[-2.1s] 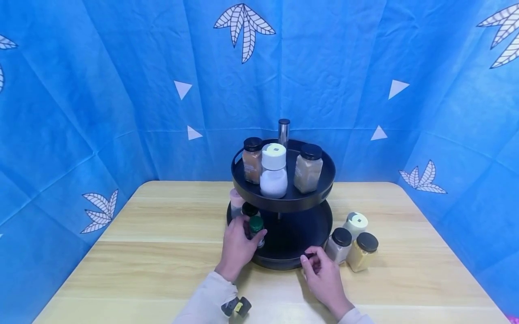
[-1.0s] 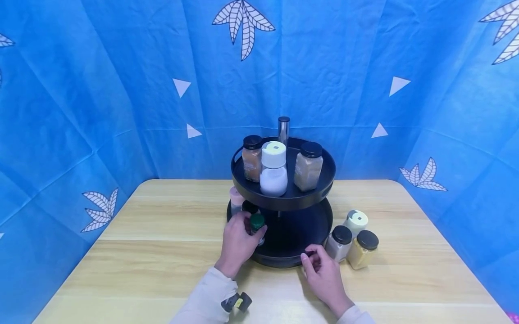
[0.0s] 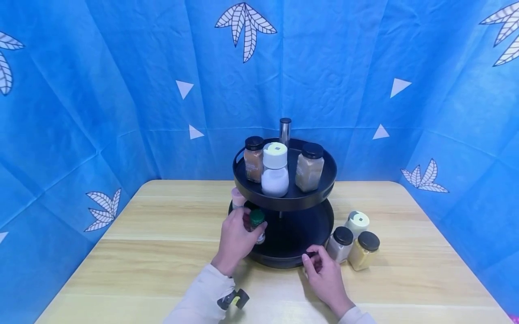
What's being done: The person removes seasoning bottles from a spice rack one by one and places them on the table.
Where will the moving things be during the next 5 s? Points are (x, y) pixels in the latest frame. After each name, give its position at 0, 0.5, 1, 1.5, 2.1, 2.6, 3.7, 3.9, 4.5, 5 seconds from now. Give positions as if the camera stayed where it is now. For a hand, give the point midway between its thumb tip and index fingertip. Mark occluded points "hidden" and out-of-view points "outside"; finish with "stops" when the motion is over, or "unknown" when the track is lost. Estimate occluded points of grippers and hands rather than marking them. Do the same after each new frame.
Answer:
small green-capped spice bottle: (259, 224) (255, 222) (252, 221) (248, 221) (242, 218) (236, 216) (222, 214) (220, 214) (216, 218) (216, 220)
left hand: (255, 220) (251, 216) (248, 215) (244, 215) (238, 211) (232, 209) (218, 208) (216, 208) (211, 211) (211, 214)

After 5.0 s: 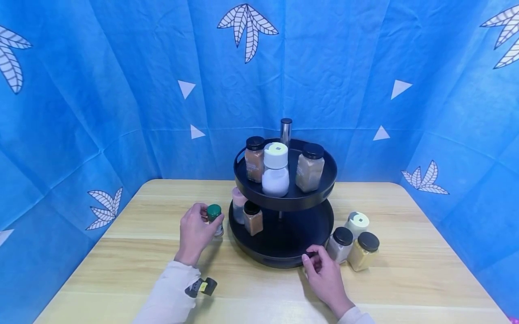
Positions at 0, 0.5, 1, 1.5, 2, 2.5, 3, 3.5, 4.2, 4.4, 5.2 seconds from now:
left hand: (212, 213) (212, 215) (214, 217) (214, 218) (214, 219) (214, 220) (214, 220) (212, 220) (210, 216) (211, 214) (226, 212)
right hand: (302, 257) (301, 257) (301, 257) (301, 257) (302, 257) (301, 257) (301, 257) (300, 256) (281, 265) (279, 268) (294, 262)

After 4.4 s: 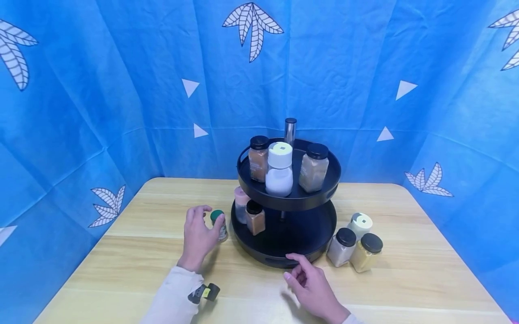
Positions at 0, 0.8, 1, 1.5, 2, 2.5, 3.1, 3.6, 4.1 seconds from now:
pink-capped seasoning bottle: (242, 205) (242, 205) (242, 205) (249, 222) stops
left hand: (213, 213) (229, 212) (232, 213) (237, 215) (244, 213) stops
right hand: (282, 267) (296, 262) (301, 260) (310, 253) (306, 257) stops

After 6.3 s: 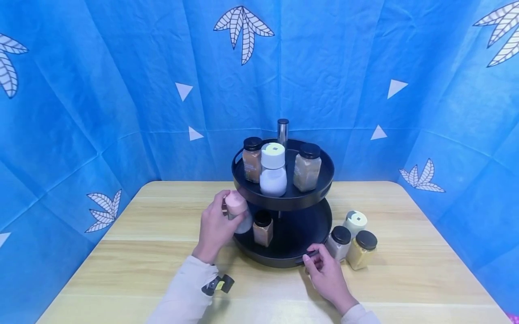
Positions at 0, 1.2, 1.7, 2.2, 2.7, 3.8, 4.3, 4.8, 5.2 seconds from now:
pink-capped seasoning bottle: (238, 212) (228, 218) (225, 224) (223, 227) (219, 230) (218, 236) (218, 242) stops
left hand: (234, 203) (225, 209) (223, 215) (220, 219) (216, 223) (215, 228) (215, 234) stops

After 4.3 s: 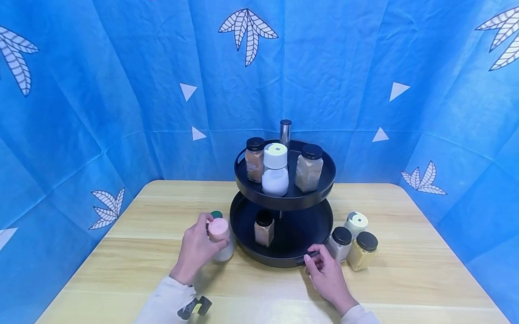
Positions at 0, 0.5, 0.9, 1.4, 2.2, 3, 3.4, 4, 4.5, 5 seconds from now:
left hand: (217, 232) (217, 235) (217, 235) (217, 232) (225, 217) (251, 216) (260, 217) (264, 221) stops

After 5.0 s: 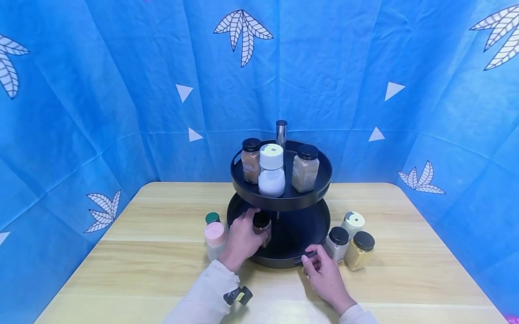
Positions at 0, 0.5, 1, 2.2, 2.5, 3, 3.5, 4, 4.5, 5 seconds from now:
black-lidded jar of brown spice: (262, 229) (261, 230) (261, 230) (252, 223) (249, 222) (245, 220) (239, 216) (235, 214) (229, 210) (227, 207)
left hand: (260, 220) (259, 223) (258, 223) (247, 215) (245, 213) (240, 211) (234, 209) (230, 204) (225, 202) (221, 199)

